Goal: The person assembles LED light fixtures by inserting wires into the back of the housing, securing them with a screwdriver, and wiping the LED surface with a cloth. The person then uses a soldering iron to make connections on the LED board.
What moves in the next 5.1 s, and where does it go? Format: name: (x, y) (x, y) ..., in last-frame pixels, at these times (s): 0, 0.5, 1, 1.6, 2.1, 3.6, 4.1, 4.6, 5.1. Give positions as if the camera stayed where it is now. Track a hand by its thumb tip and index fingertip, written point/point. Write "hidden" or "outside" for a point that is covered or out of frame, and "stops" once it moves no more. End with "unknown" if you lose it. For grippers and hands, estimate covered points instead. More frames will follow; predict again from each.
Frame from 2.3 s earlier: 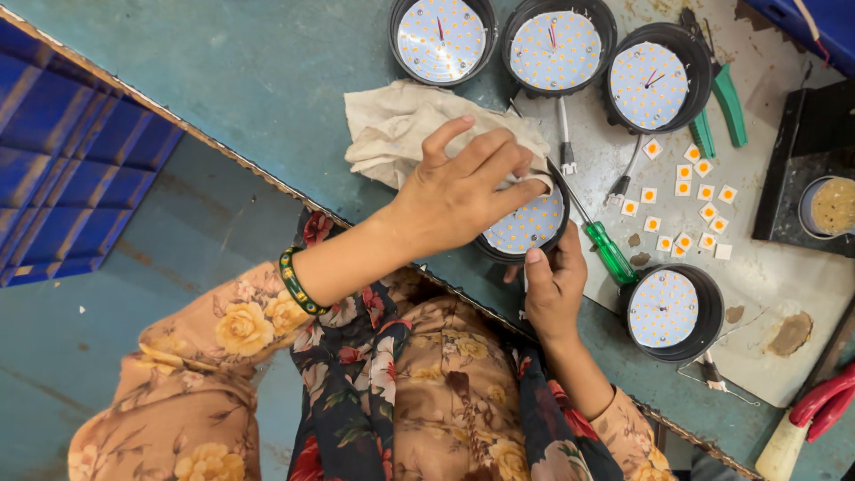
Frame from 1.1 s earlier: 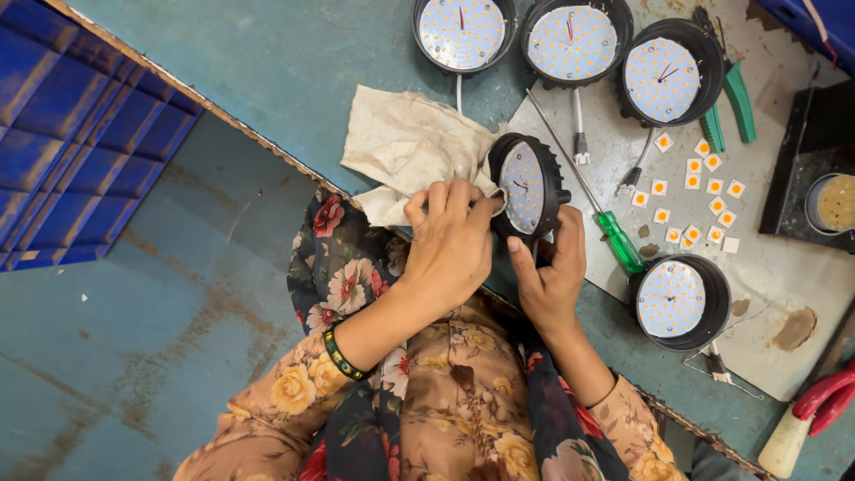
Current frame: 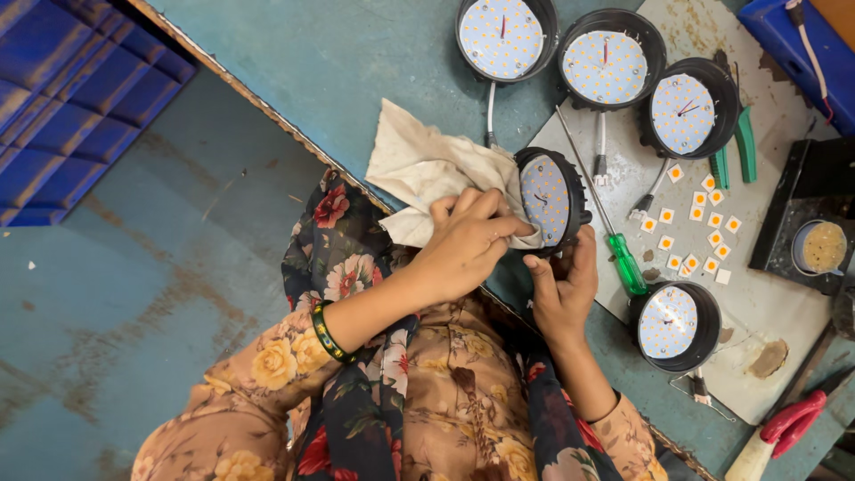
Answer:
off-white wiping cloth: (438, 170) (457, 211) (487, 232) (420, 146) (433, 146) (456, 160) (442, 125) (430, 152) (436, 187)
round black LED light fixture: (550, 200) (556, 193) (559, 194) (564, 196) (572, 200) (559, 203) (554, 202) (533, 209) (521, 212)
left hand: (502, 243)/(526, 235) (495, 233)/(518, 218) (478, 225)/(489, 204) (376, 70)/(392, 52) (371, 172)/(397, 159) (537, 209)/(552, 192) (544, 168)/(573, 164) (496, 233)/(517, 218) (501, 261)/(524, 248)
right hand: (524, 253)/(558, 226) (535, 245)/(568, 214) (560, 241)/(581, 205) (569, 242)/(590, 205) (586, 249)/(591, 216) (566, 250)/(577, 216) (564, 250)/(579, 215) (537, 259)/(575, 227) (522, 265)/(558, 236)

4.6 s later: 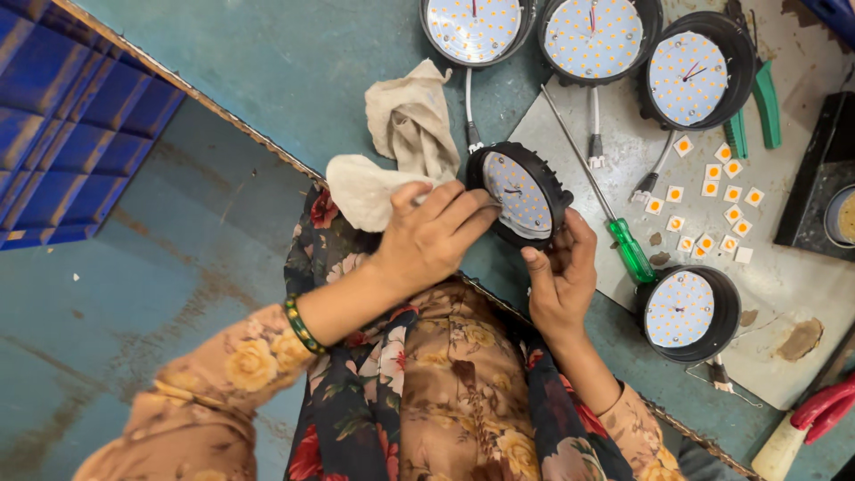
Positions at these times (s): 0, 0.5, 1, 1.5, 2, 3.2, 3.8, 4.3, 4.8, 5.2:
off-white wiping cloth: (398, 150) (410, 185) (420, 204) (372, 156) (390, 190) (329, 47) (373, 96) (368, 101) (365, 106) (285, 96)
round black LED light fixture: (518, 195) (508, 199) (516, 193) (570, 186) (570, 185) (563, 182) (542, 184) (514, 199) (526, 190) (525, 194)
left hand: (476, 225)/(496, 208) (484, 254)/(506, 239) (459, 230)/(484, 213) (394, 254)/(413, 237) (355, 133)/(325, 88) (279, 55)/(263, 27) (465, 254)/(499, 211) (468, 271)/(503, 250) (458, 212)/(483, 204) (306, 139)/(275, 124)
right hand: (527, 247)/(565, 210) (513, 253)/(548, 220) (524, 248)/(563, 207) (583, 240)/(609, 199) (582, 234)/(598, 202) (579, 233)/(594, 196) (552, 234)/(582, 193) (519, 254)/(562, 220) (533, 242)/(571, 207) (569, 231)/(581, 195)

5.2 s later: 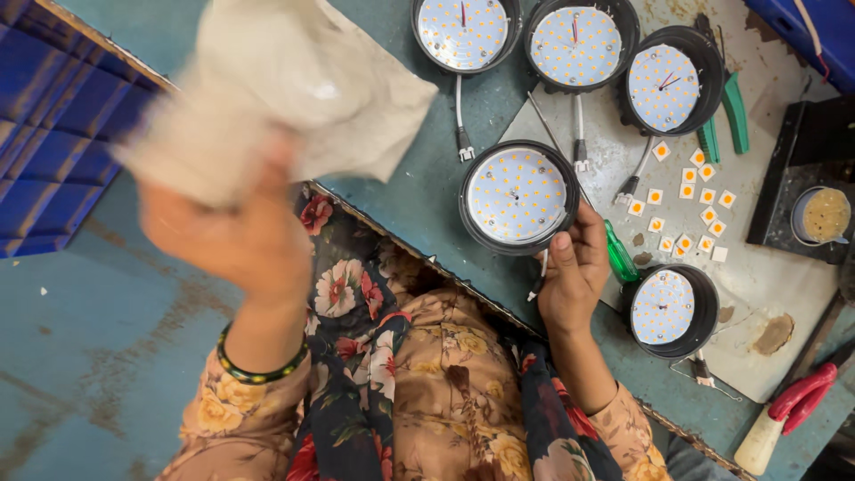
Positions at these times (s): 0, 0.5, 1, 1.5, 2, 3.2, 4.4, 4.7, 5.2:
off-white wiping cloth: (287, 96) (346, 93) (368, 120) (347, 90) (376, 121) (336, 96) (331, 98) (348, 101) (361, 106)
round black LED light fixture: (518, 196) (515, 195) (529, 186) (529, 188) (534, 185) (520, 185) (517, 192) (516, 189) (508, 194)
left hand: (309, 140)/(277, 124) (418, 211)/(451, 197) (453, 254)/(462, 243) (417, 180)/(399, 180) (534, 246)/(556, 205) (404, 137)/(424, 119) (453, 168)/(417, 159) (476, 218)/(488, 213) (505, 226)/(521, 217)
right hand: (562, 233)/(573, 197) (527, 247)/(563, 214) (545, 234)/(576, 200) (562, 228)/(571, 193) (548, 236)/(566, 202) (539, 229)/(566, 196) (558, 228)/(565, 195) (551, 228)/(560, 193) (540, 230)/(550, 196)

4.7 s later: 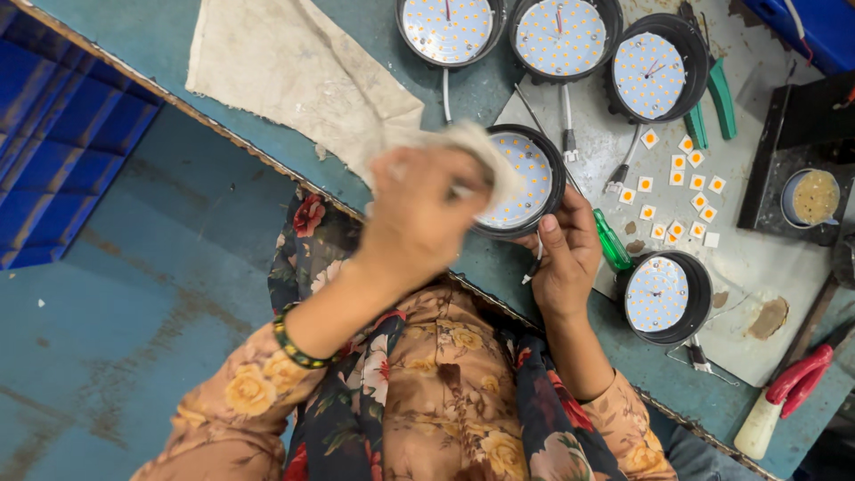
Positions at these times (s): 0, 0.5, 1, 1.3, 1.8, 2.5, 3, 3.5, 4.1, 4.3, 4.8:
off-white wiping cloth: (341, 94) (354, 99) (352, 100) (363, 115) (369, 116) (337, 106) (352, 108) (349, 108) (354, 105) (352, 108) (345, 107)
round black LED light fixture: (512, 180) (503, 186) (505, 196) (496, 186) (500, 188) (493, 192) (496, 187) (501, 184) (504, 187) (501, 183) (497, 186)
left hand: (471, 208)/(482, 202) (501, 216)/(517, 206) (489, 192)/(517, 184) (512, 217)/(533, 210) (499, 216)/(521, 199) (312, 101)/(334, 97) (499, 229)/(519, 206) (525, 215)/(523, 204) (513, 188)/(515, 175) (517, 213)/(529, 200) (525, 211)/(524, 199)

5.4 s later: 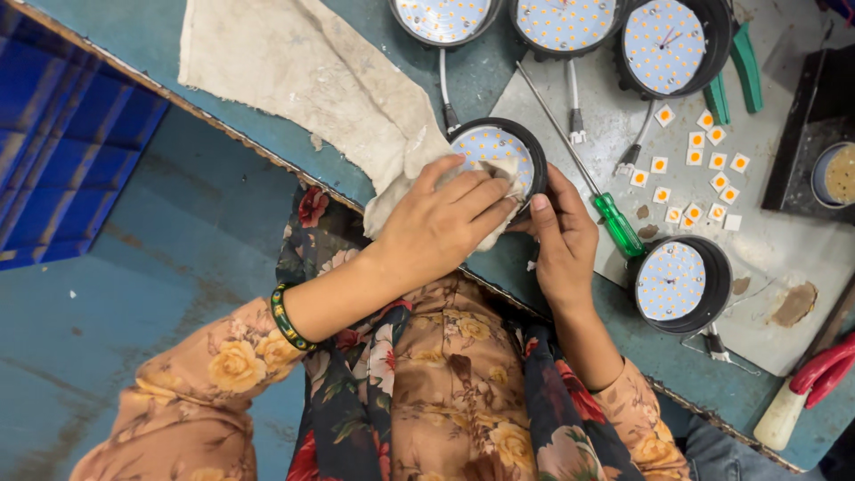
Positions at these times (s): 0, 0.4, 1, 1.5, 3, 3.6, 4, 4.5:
off-white wiping cloth: (337, 88) (341, 101) (337, 97) (340, 93) (348, 95) (310, 79) (324, 86) (337, 79)
left hand: (492, 223)/(513, 200) (493, 228)/(515, 200) (483, 193)/(498, 181) (484, 227)/(501, 215) (481, 227)/(505, 221) (382, 120)/(402, 137) (438, 198)/(461, 182) (490, 225)/(496, 178)

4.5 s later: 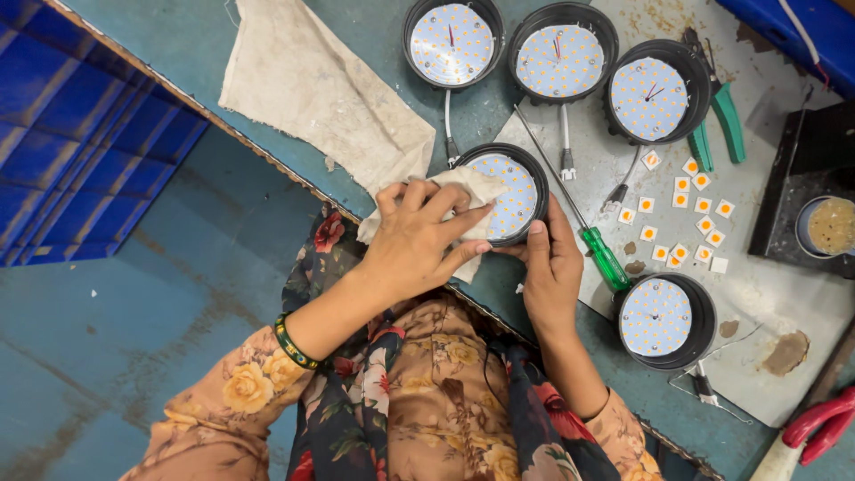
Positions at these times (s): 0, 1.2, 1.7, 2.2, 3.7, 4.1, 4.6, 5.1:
off-white wiping cloth: (345, 112) (340, 105) (334, 81) (342, 82) (335, 82) (322, 69) (320, 63) (345, 57)
left hand: (485, 250)/(492, 206) (489, 189)/(497, 174) (436, 129)/(424, 109) (462, 169)/(467, 153) (484, 184)/(482, 172) (458, 112)/(453, 113) (457, 20)/(438, 13) (521, 15)/outside

